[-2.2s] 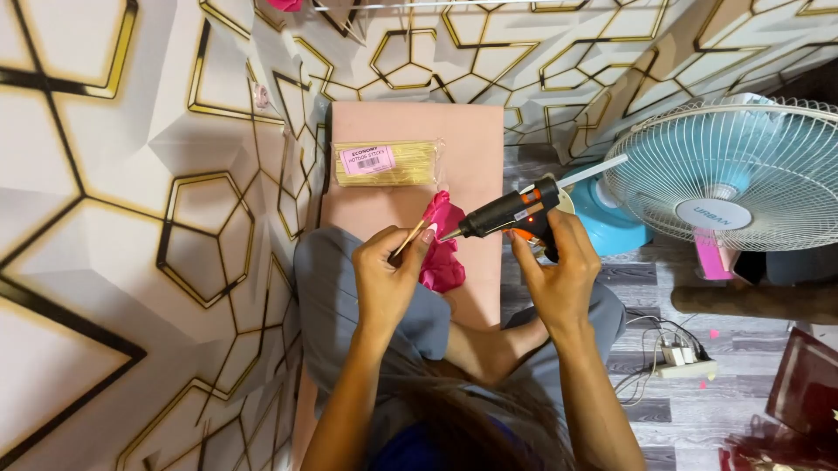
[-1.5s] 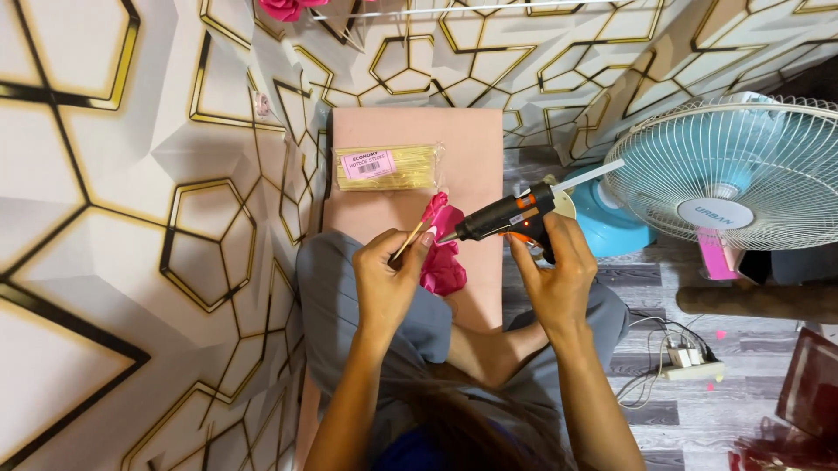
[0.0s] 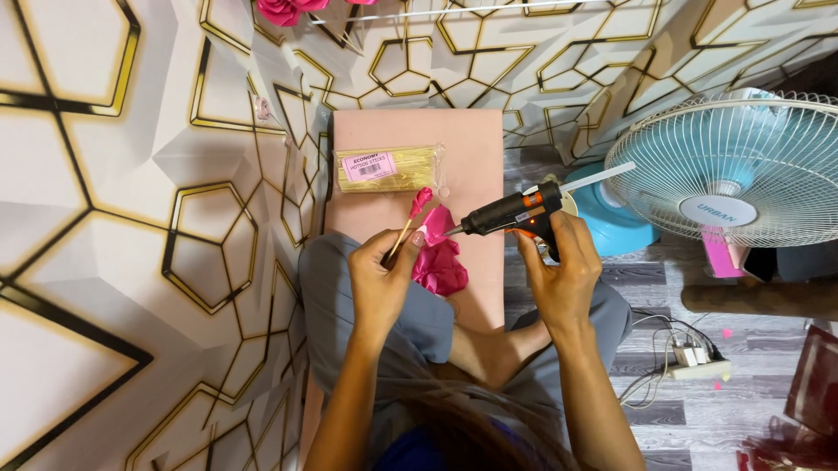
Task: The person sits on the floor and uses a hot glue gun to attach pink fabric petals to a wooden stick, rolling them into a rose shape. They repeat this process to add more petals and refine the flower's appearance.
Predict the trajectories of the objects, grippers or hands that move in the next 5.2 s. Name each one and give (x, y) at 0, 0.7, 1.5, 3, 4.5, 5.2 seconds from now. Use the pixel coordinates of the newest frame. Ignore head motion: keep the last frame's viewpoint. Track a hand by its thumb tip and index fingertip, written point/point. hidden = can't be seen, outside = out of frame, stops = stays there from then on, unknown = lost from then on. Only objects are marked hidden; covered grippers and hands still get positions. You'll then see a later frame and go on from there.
black and orange hot glue gun: (519, 212) (527, 210) (538, 212) (547, 209) (519, 222) (519, 224)
wooden stick with pink fabric rosebud: (412, 216) (401, 212) (388, 210) (414, 216) (433, 229) (435, 229)
pink satin petal: (437, 225) (434, 225) (428, 226) (449, 237) (453, 245) (453, 245)
left hand: (420, 234)/(424, 253) (409, 232)/(419, 236) (399, 233)/(411, 234) (422, 243)/(432, 249) (429, 253)/(425, 278) (428, 254)/(421, 281)

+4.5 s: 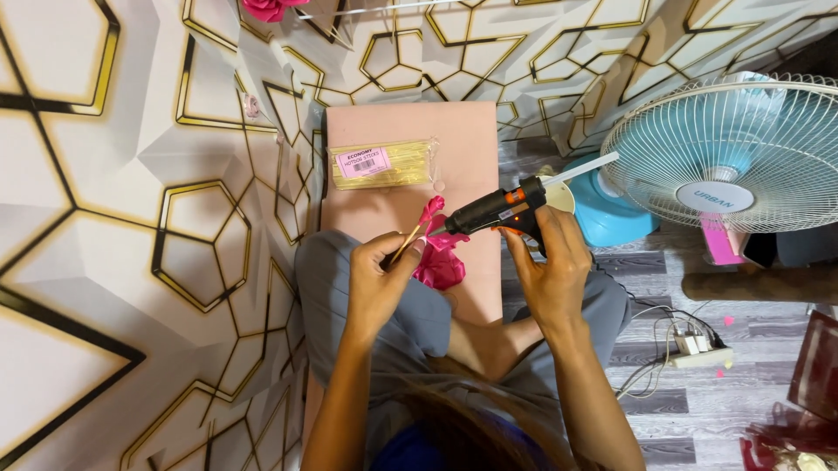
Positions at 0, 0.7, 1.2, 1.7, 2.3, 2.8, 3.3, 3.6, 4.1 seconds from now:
black and orange hot glue gun: (503, 209) (502, 210) (503, 210) (504, 216) (524, 197) (468, 214) stops
wooden stick with pink fabric rosebud: (423, 221) (425, 221) (426, 223) (418, 220) (406, 219) (393, 234) (432, 256) (466, 268) (466, 252)
pink satin petal: (444, 237) (444, 236) (443, 239) (438, 226) (431, 226) (422, 240) (500, 283) (533, 314) (553, 306)
left hand: (420, 246)/(417, 271) (419, 246)/(412, 274) (420, 245)/(415, 273) (414, 242)/(406, 273) (405, 242)/(399, 273) (398, 250)/(390, 285) (452, 287)/(465, 282) (478, 308)/(488, 315) (448, 276)/(484, 248)
right hand: (506, 225)/(529, 209) (509, 226)/(531, 207) (509, 225)/(531, 207) (510, 229)/(533, 213) (508, 216)/(545, 203) (464, 227)/(489, 216) (496, 239)/(494, 210) (518, 295)/(513, 286) (542, 285)/(557, 275)

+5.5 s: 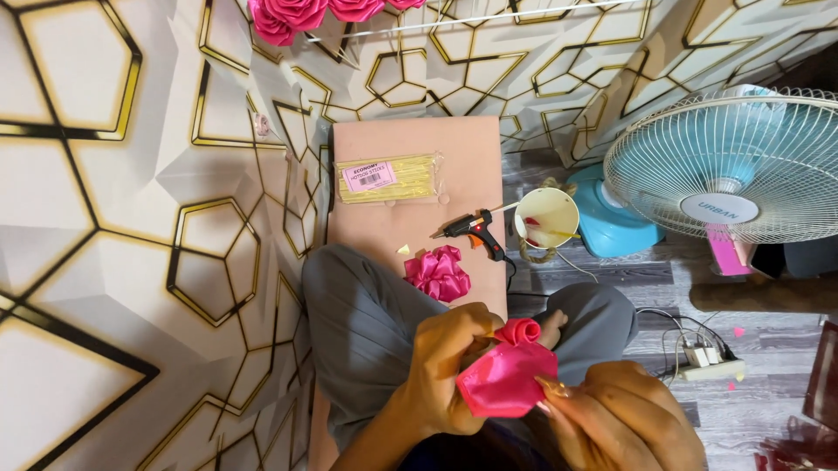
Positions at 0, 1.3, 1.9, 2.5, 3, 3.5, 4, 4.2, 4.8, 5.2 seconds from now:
wooden stick with pink fabric rosebud: (508, 335) (522, 367) (523, 385) (514, 410) (498, 405) (501, 384) (497, 367) (496, 365) (504, 374) (513, 394)
pink satin petal: (505, 379) (509, 410) (510, 422) (507, 439) (526, 426) (521, 402) (515, 396) (515, 397) (519, 415) (526, 436)
left hand: (505, 372)/(499, 341) (521, 368)/(497, 354) (563, 318)/(556, 336) (508, 409)/(487, 375) (438, 338)/(436, 388) (464, 332)/(441, 365) (499, 363)/(442, 348) (501, 370)/(443, 345) (507, 376)/(460, 348) (513, 392)/(476, 361)
right hand: (549, 391)/(562, 388) (554, 413)/(567, 409) (559, 427)/(575, 422) (579, 457)/(591, 439) (583, 390)/(526, 364) (544, 371)/(525, 367) (548, 371)/(513, 357) (549, 370)/(513, 355) (563, 392)/(517, 374) (585, 421)/(530, 397)

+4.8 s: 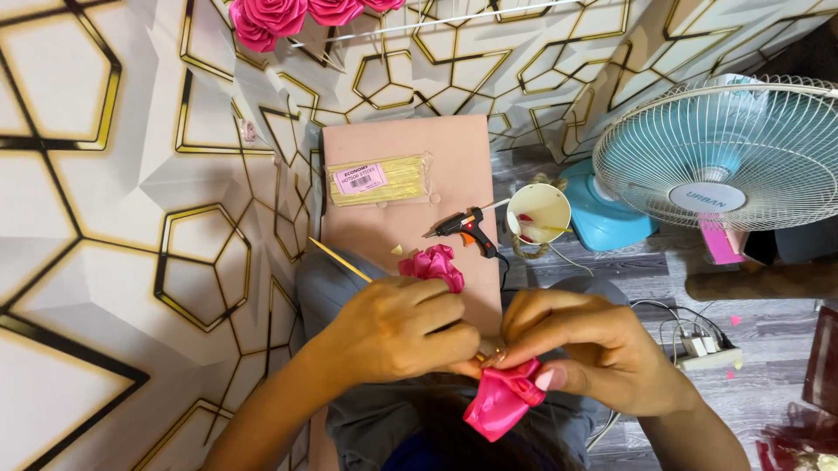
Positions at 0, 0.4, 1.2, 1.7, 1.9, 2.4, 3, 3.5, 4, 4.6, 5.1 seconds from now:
wooden stick with pink fabric rosebud: (487, 362) (495, 381) (504, 403) (513, 402) (516, 401) (520, 410) (525, 413) (527, 415) (537, 423) (522, 392) (505, 351)
pink satin petal: (500, 400) (505, 420) (508, 445) (516, 447) (521, 444) (528, 449) (533, 453) (534, 456) (548, 457) (539, 423) (518, 373)
left hand: (492, 365)/(446, 339) (497, 380)/(461, 351) (492, 411)/(483, 383) (507, 410)/(481, 382) (508, 409)/(489, 384) (511, 423)/(528, 400) (514, 423)/(521, 391) (515, 431)/(509, 394) (527, 434)/(528, 397) (513, 403)/(503, 371) (487, 356)/(486, 334)
right hand: (542, 376)/(499, 361) (560, 402)/(510, 382) (601, 469)/(525, 430) (612, 465)/(537, 437) (647, 462)/(542, 440) (647, 458)/(543, 452) (675, 466)/(568, 434) outside/(583, 443) (714, 468)/(615, 467) (638, 306)/(628, 313) (548, 328)/(554, 296)

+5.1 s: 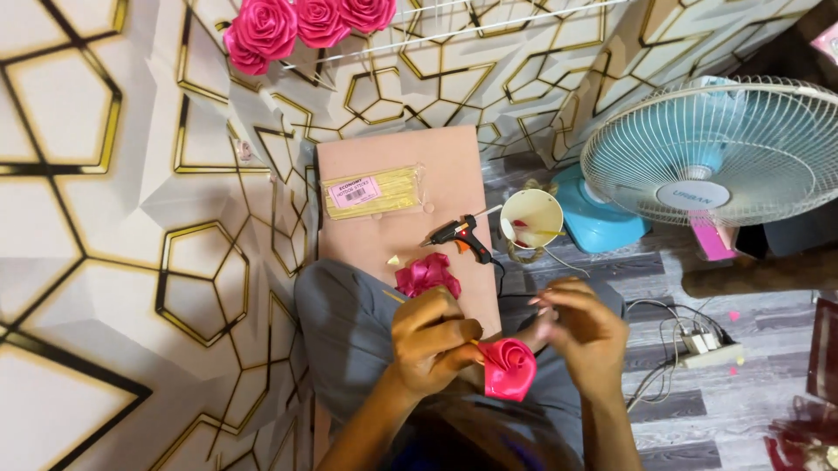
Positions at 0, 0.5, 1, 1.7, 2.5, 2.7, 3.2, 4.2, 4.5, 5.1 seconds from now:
wooden stick with pink fabric rosebud: (496, 352) (506, 358) (511, 364) (506, 375) (499, 375) (496, 370) (500, 365) (495, 349) (501, 331) (500, 324)
pink satin petal: (509, 373) (521, 379) (526, 384) (516, 390) (513, 387) (507, 382) (513, 375) (502, 354) (507, 337) (505, 328)
left hand: (478, 357)/(478, 337) (491, 361)/(491, 339) (497, 367)/(490, 337) (494, 341)/(481, 329) (471, 325)/(467, 326) (469, 317)/(460, 322) (469, 315)/(461, 315) (472, 307)/(462, 301) (488, 339)/(474, 313) (481, 328)/(481, 310)
right hand: (540, 330)/(545, 298) (496, 367)/(512, 339) (497, 370)/(512, 343) (488, 376)/(512, 350) (487, 402)/(503, 346) (478, 383)/(504, 335) (496, 359)/(498, 337) (476, 346)/(487, 335) (477, 340)/(490, 308) (491, 334)/(489, 310)

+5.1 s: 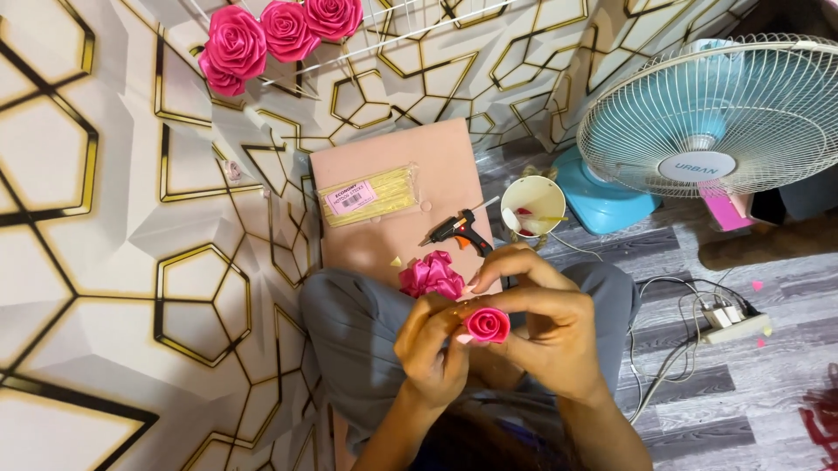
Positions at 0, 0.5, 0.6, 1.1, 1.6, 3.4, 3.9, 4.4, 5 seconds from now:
wooden stick with pink fabric rosebud: (482, 324) (484, 349) (487, 356) (482, 380) (452, 351) (376, 282) (400, 239) (393, 232) (325, 268)
pink satin petal: (487, 328) (490, 354) (493, 360) (487, 387) (454, 354) (377, 280) (401, 238) (394, 230) (321, 264)
left hand: (465, 330)/(467, 311) (465, 338)/(465, 322) (465, 340)/(472, 321) (460, 372)/(474, 335) (435, 344)/(445, 325) (376, 292)/(383, 288) (405, 252)/(416, 254) (387, 249)/(395, 251) (352, 271)/(363, 269)
right hand: (469, 337)/(467, 312) (472, 394)/(464, 325) (473, 390)/(463, 341) (512, 438)/(494, 380) (569, 295)/(560, 283) unknown

